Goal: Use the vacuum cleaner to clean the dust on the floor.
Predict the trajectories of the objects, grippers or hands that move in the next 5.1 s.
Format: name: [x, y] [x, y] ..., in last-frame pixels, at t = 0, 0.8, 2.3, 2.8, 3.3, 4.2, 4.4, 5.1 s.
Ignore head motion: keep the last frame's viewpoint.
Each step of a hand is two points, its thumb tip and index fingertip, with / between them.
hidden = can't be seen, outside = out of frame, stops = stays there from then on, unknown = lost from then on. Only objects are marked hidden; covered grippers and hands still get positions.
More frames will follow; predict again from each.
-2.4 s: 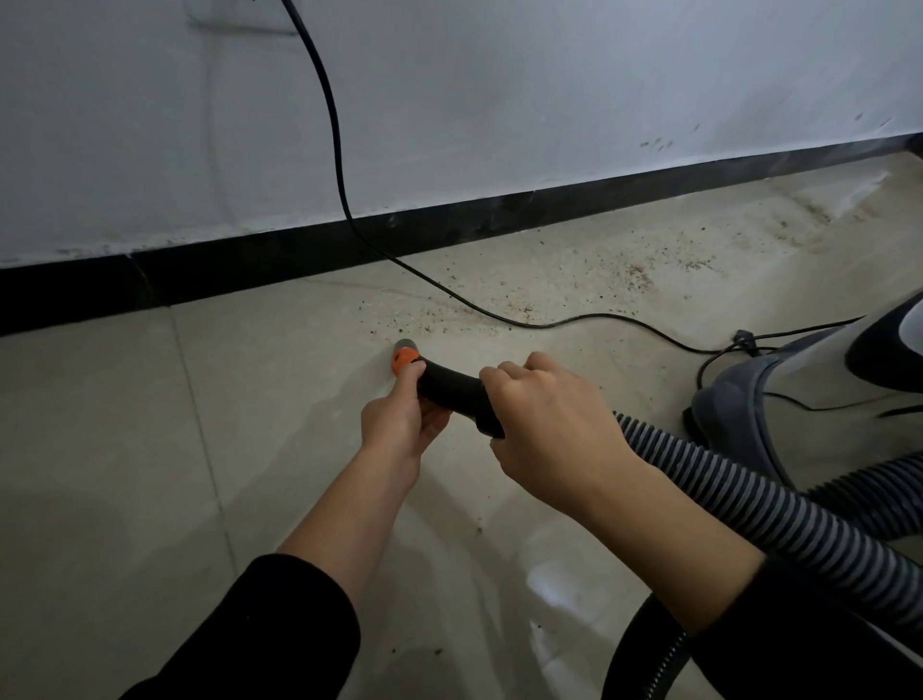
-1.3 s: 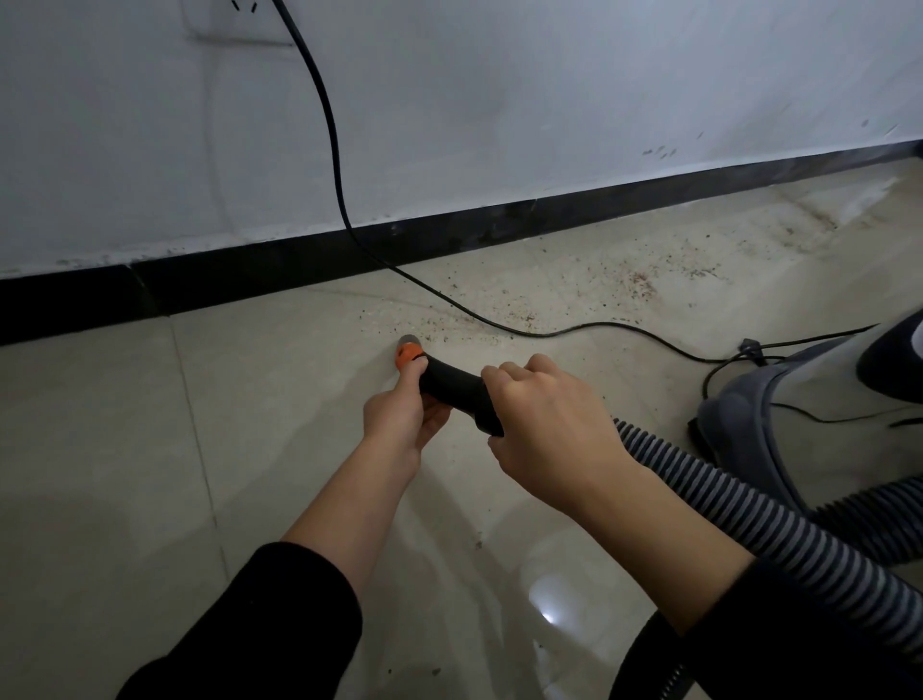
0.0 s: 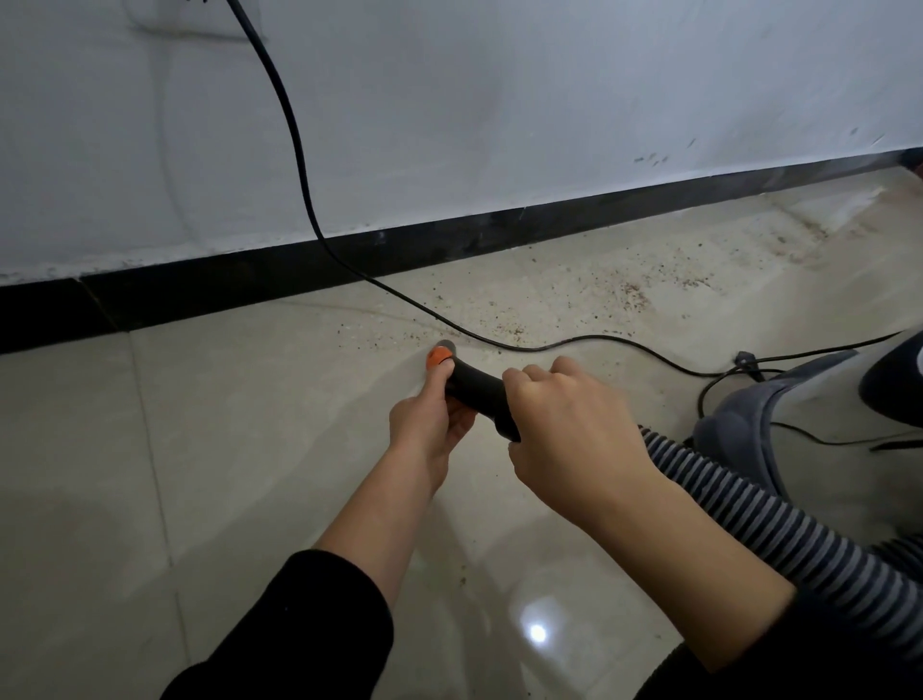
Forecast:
vacuum hose with black handle and orange-collared nozzle: [482, 391] [396, 394] [452, 371] [394, 364] [356, 360] [399, 361] [417, 362] [432, 354]
left hand: [451, 355]/[459, 380] [353, 357]/[361, 384] [418, 337]/[423, 365] [354, 325]/[359, 354] [313, 324]/[317, 350] [361, 323]/[363, 346] [379, 325]/[382, 347] [398, 318]/[398, 342]
right hand: [509, 402]/[501, 384] [418, 413]/[412, 387] [476, 390]/[472, 367] [413, 376]/[406, 350] [374, 375]/[366, 343] [428, 416]/[428, 384] [448, 418]/[450, 385] [452, 372]/[449, 348]

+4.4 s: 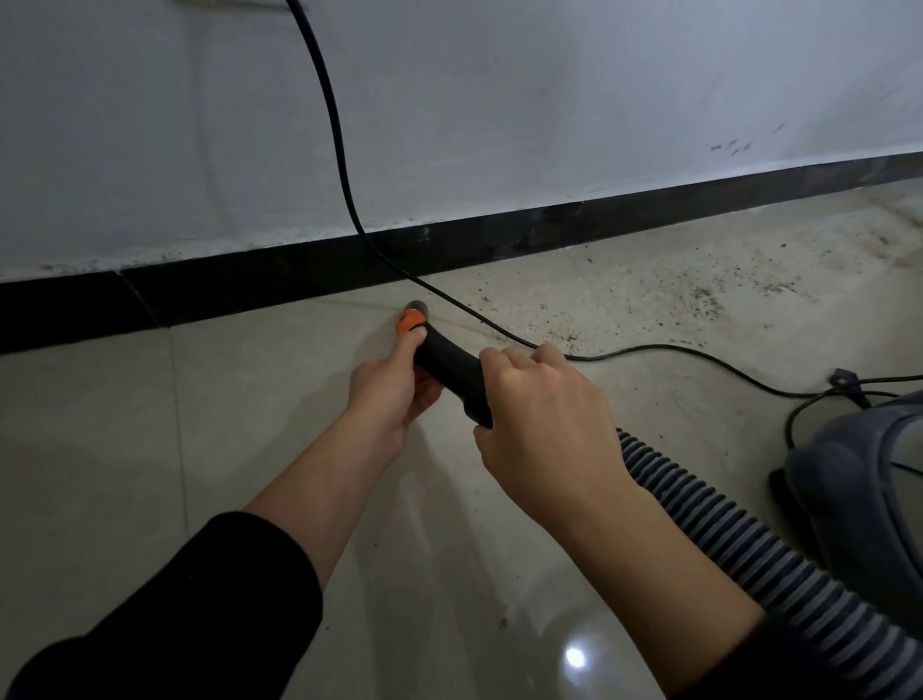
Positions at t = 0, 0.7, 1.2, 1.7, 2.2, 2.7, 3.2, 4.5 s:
vacuum hose with black handle and orange-collared nozzle: [459, 369] [476, 361] [429, 341] [390, 351] [376, 353] [395, 346] [449, 335] [533, 405]
left hand: [418, 327]/[420, 351] [439, 319]/[439, 346] [393, 301]/[394, 326] [349, 306]/[352, 334] [334, 310]/[338, 335] [355, 304]/[360, 328] [412, 296]/[414, 321] [498, 362]/[500, 389]
right hand: [493, 437]/[497, 399] [499, 384]/[497, 356] [449, 356]/[446, 323] [407, 366]/[402, 333] [389, 368]/[388, 334] [414, 364]/[408, 327] [480, 392]/[482, 352] [570, 445]/[561, 405]

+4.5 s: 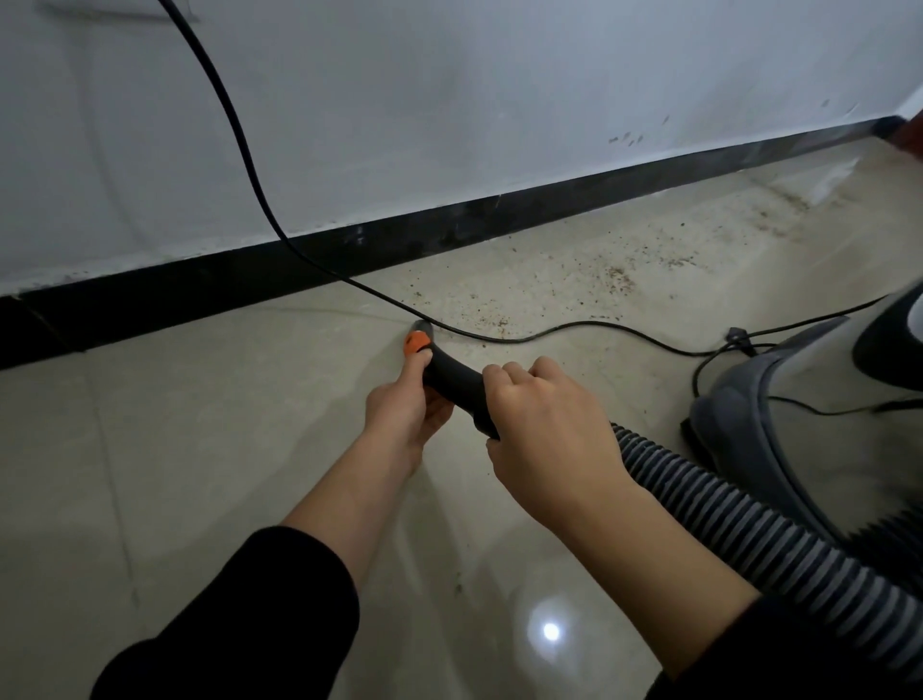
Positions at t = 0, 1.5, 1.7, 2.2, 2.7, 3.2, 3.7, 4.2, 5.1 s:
vacuum hose with black handle and orange-collared nozzle: [461, 384] [541, 364] [501, 317] [458, 348] [502, 354] [513, 343] [552, 359] [541, 351] [482, 324]
left hand: [428, 349]/[434, 375] [505, 328]/[513, 356] [461, 283]/[461, 313] [427, 320]/[430, 355] [471, 327]/[474, 363] [489, 322]/[493, 350] [526, 338]/[533, 370] [516, 328]/[523, 362] [456, 304]/[467, 330]
right hand: [493, 412]/[482, 378] [571, 373]/[563, 346] [524, 318]/[520, 290] [524, 428]/[517, 371] [538, 352]/[525, 327] [538, 339]/[527, 317] [584, 358]/[573, 335] [571, 347]/[560, 323] [520, 319]/[508, 303]

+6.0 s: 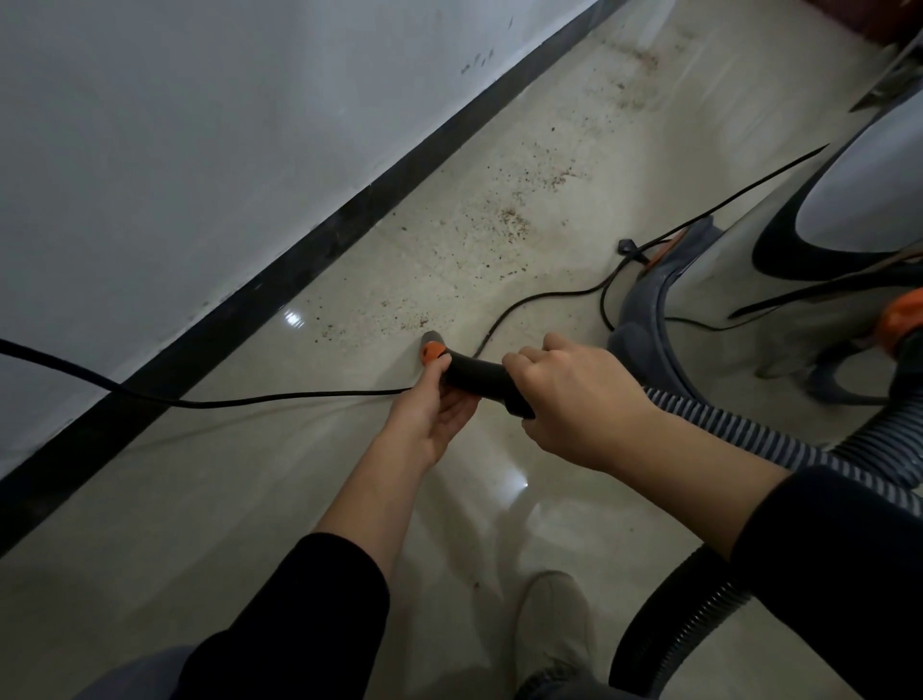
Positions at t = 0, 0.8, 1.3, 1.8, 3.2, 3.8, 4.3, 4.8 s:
vacuum hose with black handle and orange-collared nozzle: [485, 378] [478, 358] [489, 362] [501, 352] [450, 375] [405, 383] [381, 376] [368, 367]
left hand: [453, 356]/[466, 373] [448, 339]/[460, 357] [457, 340]/[470, 359] [471, 333]/[483, 349] [418, 352]/[435, 371] [369, 363]/[388, 379] [343, 355]/[361, 373] [333, 347]/[352, 365]
right hand: [512, 391]/[497, 365] [510, 366]/[492, 338] [517, 371]/[502, 343] [531, 358]/[517, 336] [486, 387]/[471, 363] [437, 397]/[425, 373] [409, 388]/[400, 364] [400, 379]/[385, 352]

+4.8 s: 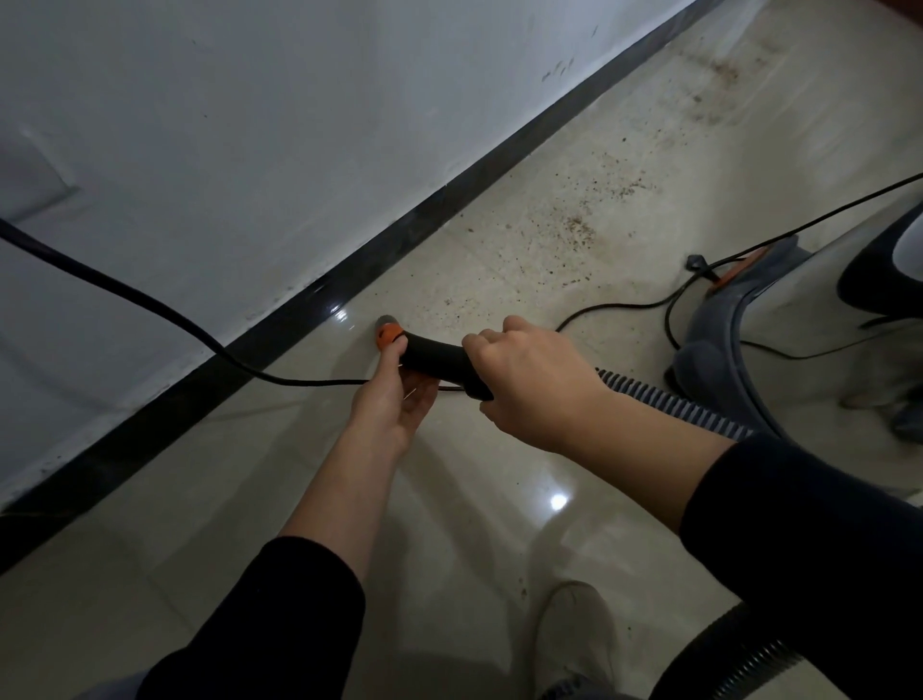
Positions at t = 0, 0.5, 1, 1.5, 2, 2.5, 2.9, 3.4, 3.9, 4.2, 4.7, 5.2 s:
vacuum hose with black handle and orange-collared nozzle: [443, 361] [492, 367] [522, 362] [539, 350] [508, 340] [466, 338] [437, 337] [430, 328] [453, 319] [473, 327] [519, 340] [555, 357]
left hand: [408, 339]/[422, 358] [456, 342]/[469, 364] [488, 337]/[498, 360] [507, 326]/[515, 350] [477, 309]/[485, 338] [436, 309]/[445, 336] [406, 309]/[416, 334] [400, 303]/[403, 323] [424, 294]/[429, 314] [442, 301]/[449, 320] [492, 314]/[497, 332] [529, 328]/[528, 352]
right hand: [478, 374]/[464, 347] [525, 380]/[511, 356] [555, 374]/[543, 349] [564, 356]/[554, 334] [540, 349]/[530, 328] [497, 343]/[490, 326] [467, 345]/[459, 322] [460, 340]/[453, 311] [484, 332]/[477, 306] [505, 339]/[498, 315] [549, 353]/[541, 326] [588, 368]/[579, 345]

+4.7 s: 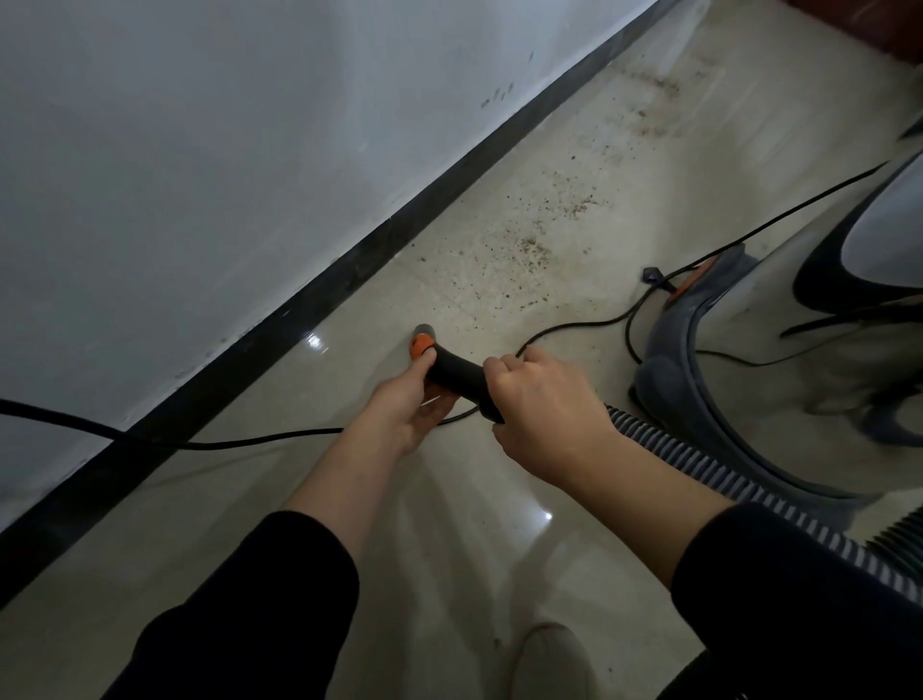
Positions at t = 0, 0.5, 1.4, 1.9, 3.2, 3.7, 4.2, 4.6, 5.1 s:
vacuum hose with black handle and orange-collared nozzle: [464, 378] [503, 393] [491, 397] [457, 373] [537, 365] [525, 356] [475, 346] [434, 339] [425, 321]
left hand: [437, 351]/[446, 368] [477, 363]/[480, 386] [465, 366]/[469, 386] [435, 347]/[436, 363] [523, 352]/[522, 361] [510, 345]/[508, 352] [463, 337]/[462, 343] [421, 330]/[423, 338] [411, 311]/[409, 318]
right hand: [491, 394]/[481, 364] [531, 407]/[521, 383] [519, 408]/[505, 380] [487, 391]/[476, 359] [568, 373]/[554, 358] [552, 362]/[541, 344] [501, 362]/[489, 328] [468, 349]/[452, 324] [457, 337]/[443, 301]

